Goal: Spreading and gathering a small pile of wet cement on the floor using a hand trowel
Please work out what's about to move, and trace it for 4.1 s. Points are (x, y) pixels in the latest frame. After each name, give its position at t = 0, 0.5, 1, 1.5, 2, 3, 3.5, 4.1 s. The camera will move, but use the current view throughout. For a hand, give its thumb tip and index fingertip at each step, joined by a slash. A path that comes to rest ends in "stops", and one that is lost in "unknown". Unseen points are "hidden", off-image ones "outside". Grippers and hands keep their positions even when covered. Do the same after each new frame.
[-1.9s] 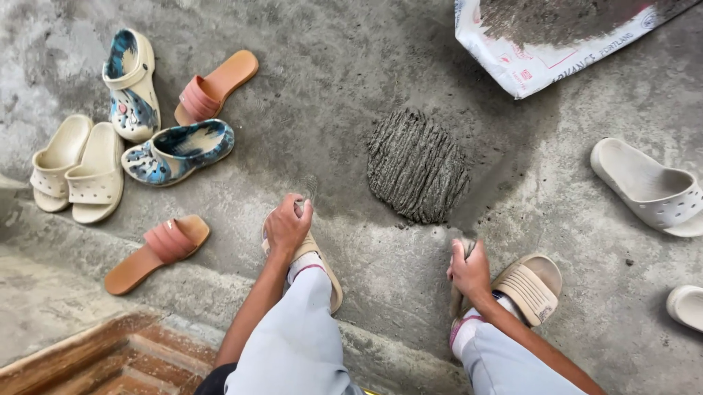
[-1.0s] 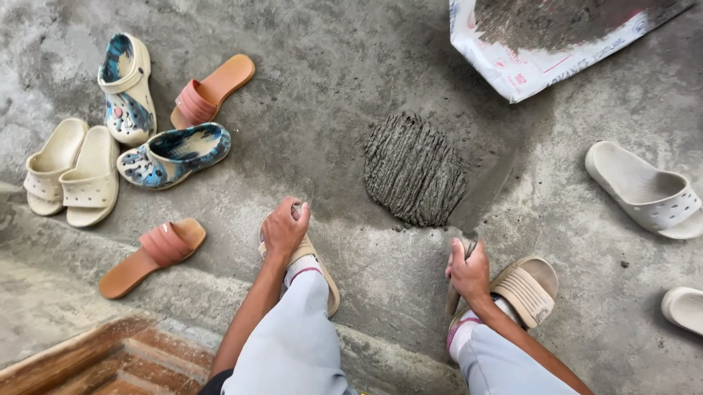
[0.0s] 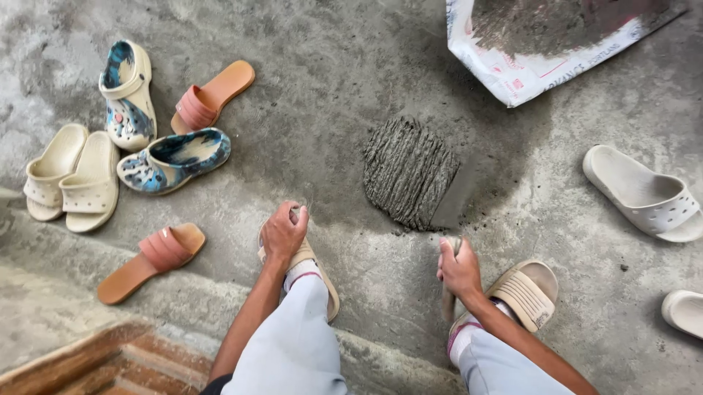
steel hand trowel with wooden handle: (450, 214) (442, 211) (438, 217) (467, 212) (427, 215) (452, 205) (435, 201) (419, 205)
right hand: (441, 238)/(439, 261) (432, 243)/(437, 254) (428, 250)/(430, 263) (443, 235)/(436, 256) (420, 245)/(424, 259) (436, 228)/(439, 245) (428, 228)/(426, 251) (411, 231)/(415, 245)

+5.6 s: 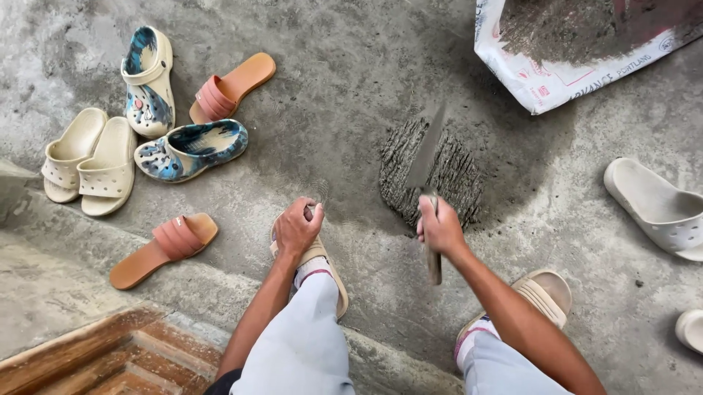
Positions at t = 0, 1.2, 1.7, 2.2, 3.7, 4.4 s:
steel hand trowel with wooden handle: (421, 170) (496, 203) (436, 225) (437, 218) (446, 202) (451, 195)
right hand: (422, 200)/(417, 211) (478, 237)/(487, 253) (436, 255)/(449, 259) (438, 244)/(457, 250) (445, 230)/(464, 236) (449, 222)/(468, 227)

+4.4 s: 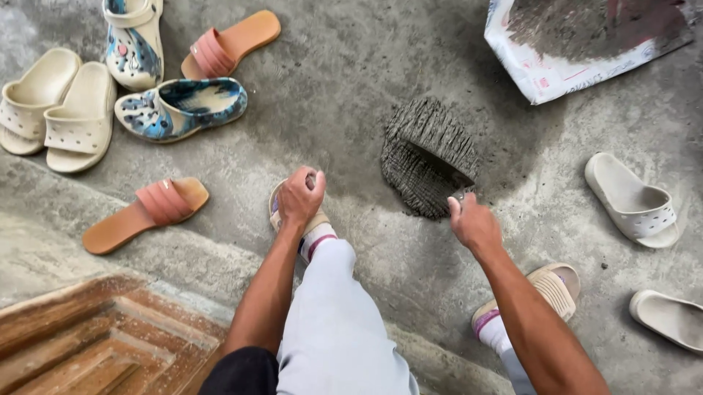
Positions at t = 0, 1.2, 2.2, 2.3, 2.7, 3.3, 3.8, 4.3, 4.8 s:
steel hand trowel with wooden handle: (453, 176) (453, 161) (459, 129) (477, 118) (469, 117) (486, 106) (475, 150) (395, 144) (412, 156)
left hand: (321, 176)/(315, 179) (322, 174)/(317, 178) (304, 202)/(302, 207) (306, 200)/(303, 206) stops
right hand: (449, 201)/(465, 208) (454, 188)/(468, 195) (465, 156)/(476, 165) (468, 146)/(477, 156) (471, 147)/(483, 158) (486, 142)/(500, 148) (462, 188)/(479, 179) (394, 173)/(393, 180) (413, 187)/(417, 196)

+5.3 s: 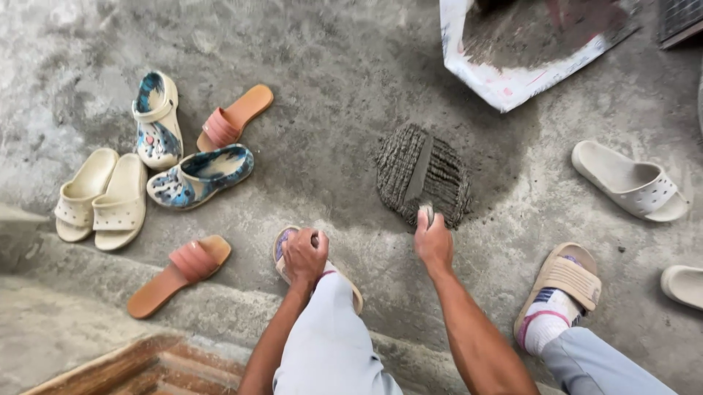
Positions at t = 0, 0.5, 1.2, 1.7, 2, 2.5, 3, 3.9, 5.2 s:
steel hand trowel with wooden handle: (417, 184) (434, 190) (436, 201) (444, 207) (451, 206) (466, 213) (462, 223) (468, 223) (441, 225)
right hand: (425, 213)/(429, 222) (433, 219)/(437, 228) (435, 231)/(436, 243) (442, 233)/(442, 246) (446, 238)/(446, 249) (455, 246)/(454, 258) (462, 253)/(459, 263) (458, 252)/(456, 267) (438, 248)/(450, 260)

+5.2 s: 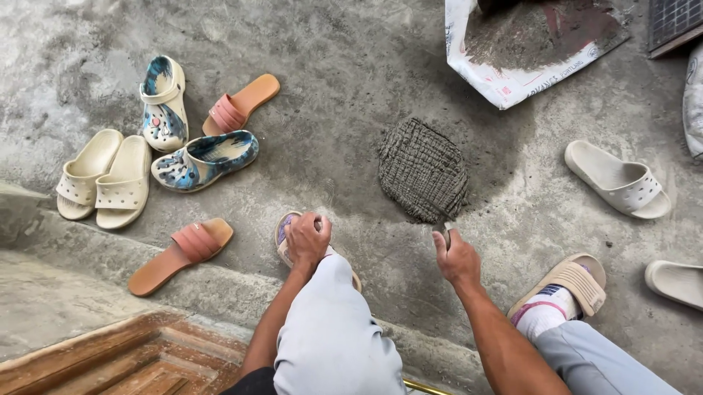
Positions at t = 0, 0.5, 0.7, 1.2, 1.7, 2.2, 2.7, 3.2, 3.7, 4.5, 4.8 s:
steel hand trowel with wooden handle: (437, 213) (412, 213) (412, 208) (425, 213) (422, 213) (425, 208) (424, 202) (423, 198) (462, 248) (461, 259) (457, 248)
right hand: (433, 234)/(445, 247) (421, 242)/(434, 252) (426, 238)/(441, 247) (430, 239)/(443, 250) (430, 239)/(443, 252) (435, 236)/(447, 248) (435, 226)/(446, 239) (430, 227)/(441, 232) (486, 255)/(501, 272) (482, 268)/(501, 284) (477, 256)/(497, 272)

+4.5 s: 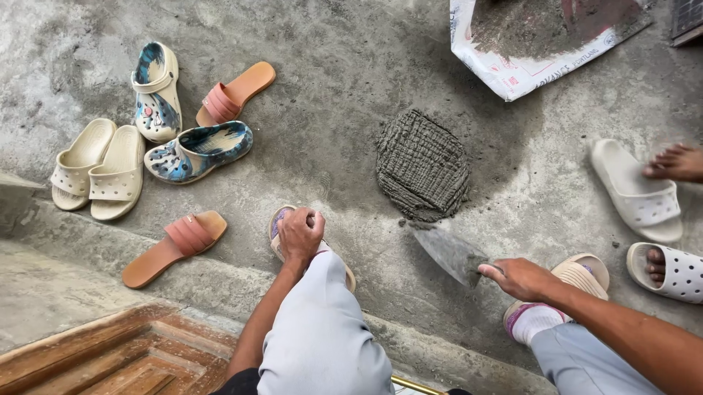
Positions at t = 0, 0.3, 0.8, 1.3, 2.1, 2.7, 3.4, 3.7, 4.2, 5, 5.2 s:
steel hand trowel with wooden handle: (459, 258) (456, 247) (403, 202) (393, 233) (437, 232) (390, 190) (377, 207) (357, 176) (351, 191) (360, 180) (343, 180)
right hand: (480, 268)/(499, 285) (475, 256)/(496, 272) (425, 220)/(441, 228) (409, 241)/(422, 253) (454, 253)/(471, 253) (407, 190)/(407, 213) (402, 222)/(413, 226) (361, 173)/(360, 187) (361, 193)/(349, 208) (366, 189)/(365, 203) (351, 176)/(346, 190)

